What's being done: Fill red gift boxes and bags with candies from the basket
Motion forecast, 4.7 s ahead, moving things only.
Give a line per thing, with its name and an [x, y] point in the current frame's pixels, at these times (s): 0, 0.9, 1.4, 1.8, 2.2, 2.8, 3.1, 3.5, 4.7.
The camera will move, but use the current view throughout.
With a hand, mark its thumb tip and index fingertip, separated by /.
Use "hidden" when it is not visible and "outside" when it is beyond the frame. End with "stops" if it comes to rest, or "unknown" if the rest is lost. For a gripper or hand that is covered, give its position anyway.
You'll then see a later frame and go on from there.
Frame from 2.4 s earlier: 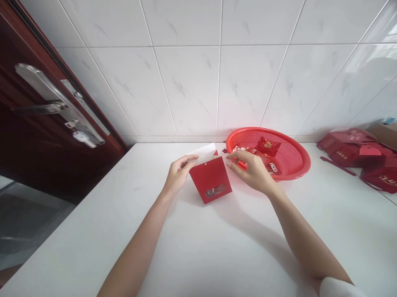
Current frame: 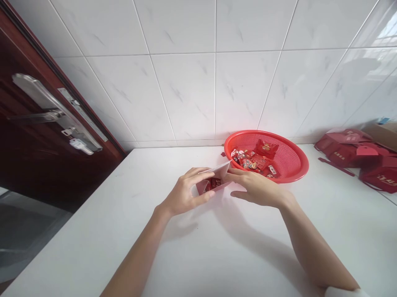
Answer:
red gift box with clear window: [214, 180] [204, 178] [205, 186] [211, 192] [216, 196] [218, 194] [217, 194] [219, 195] [220, 192]
left hand: [212, 191]/[216, 175] [189, 163]/[188, 159] [196, 168]/[196, 164] [201, 171]/[201, 167] [203, 171]/[198, 153] [204, 172]/[203, 167] [203, 171]/[203, 164] [202, 174]/[204, 168] [202, 175]/[195, 154]

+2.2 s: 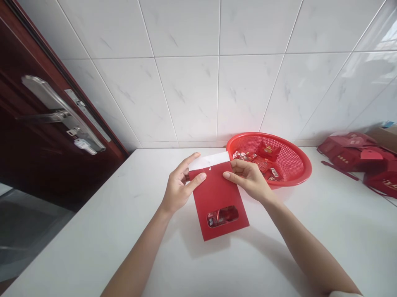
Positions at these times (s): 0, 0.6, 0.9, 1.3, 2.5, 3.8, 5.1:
left hand: [206, 173]/[200, 154] [206, 173]/[206, 169] [206, 173]/[205, 165] [205, 176]/[207, 169] [205, 177]/[198, 156] [206, 176]/[204, 168] [204, 176]/[204, 163]
right hand: [224, 172]/[222, 172] [227, 170]/[226, 172] [227, 169]/[225, 172] [230, 168]/[229, 170] [237, 162]/[242, 168] [234, 166]/[241, 166] [232, 168]/[229, 170]

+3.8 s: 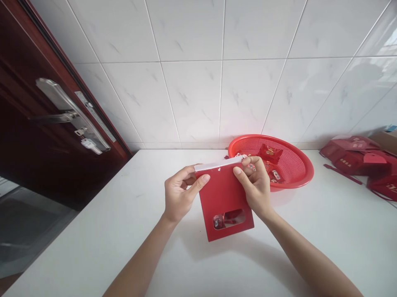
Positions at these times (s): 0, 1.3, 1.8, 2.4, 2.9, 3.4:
red gift box with clear window: [225, 200] [220, 196] [221, 192] stops
left hand: [209, 176]/[207, 168] [207, 176]/[207, 164] [202, 170]/[206, 161] [203, 169]/[206, 165] [209, 176]/[213, 174] [207, 175]/[212, 175]
right hand: [237, 167]/[244, 167] [234, 169]/[231, 171] [235, 166]/[232, 169] [230, 172]/[230, 177] [231, 177]/[230, 181] [229, 180]/[234, 186]

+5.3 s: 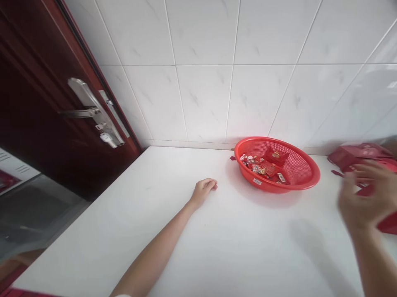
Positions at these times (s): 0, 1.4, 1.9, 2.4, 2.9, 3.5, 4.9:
red gift box with couple illustration: hidden hidden hidden [105, 203] [203, 195] [221, 197] [229, 201]
right hand: [347, 170]/[348, 166] outside outside outside [240, 186]/[233, 188] [243, 195]/[237, 186] [250, 186]/[246, 179]

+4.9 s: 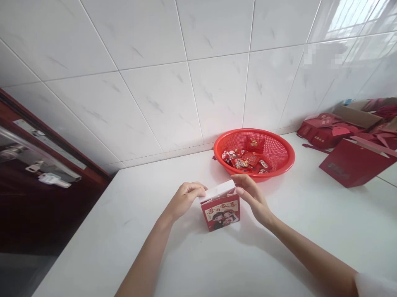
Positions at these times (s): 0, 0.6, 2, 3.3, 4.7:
left hand: [206, 193]/[199, 203] [208, 193]/[215, 195] [205, 190]/[205, 190] stops
right hand: [236, 188]/[231, 181] [229, 190]/[223, 189] [231, 172]/[222, 154] [219, 165]/[220, 162] [225, 158]/[229, 158]

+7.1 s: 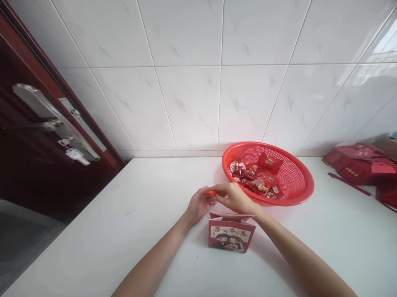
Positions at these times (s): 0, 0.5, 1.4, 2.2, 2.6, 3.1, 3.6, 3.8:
small orange-red wrapped candy: [212, 195] [215, 191] [219, 195] stops
small red and white wrapped candy: hidden hidden hidden [239, 165] [247, 156] [247, 156] [244, 154] [238, 161]
left hand: [210, 187]/[212, 194] [214, 191]/[215, 191] [216, 192]/[216, 192] stops
right hand: [215, 198]/[205, 198] [217, 196]/[211, 192] [244, 171]/[239, 169] [238, 174]/[235, 170] [238, 159]/[244, 162] [240, 157]/[246, 161] [236, 158]/[239, 158] [234, 162]/[236, 161]

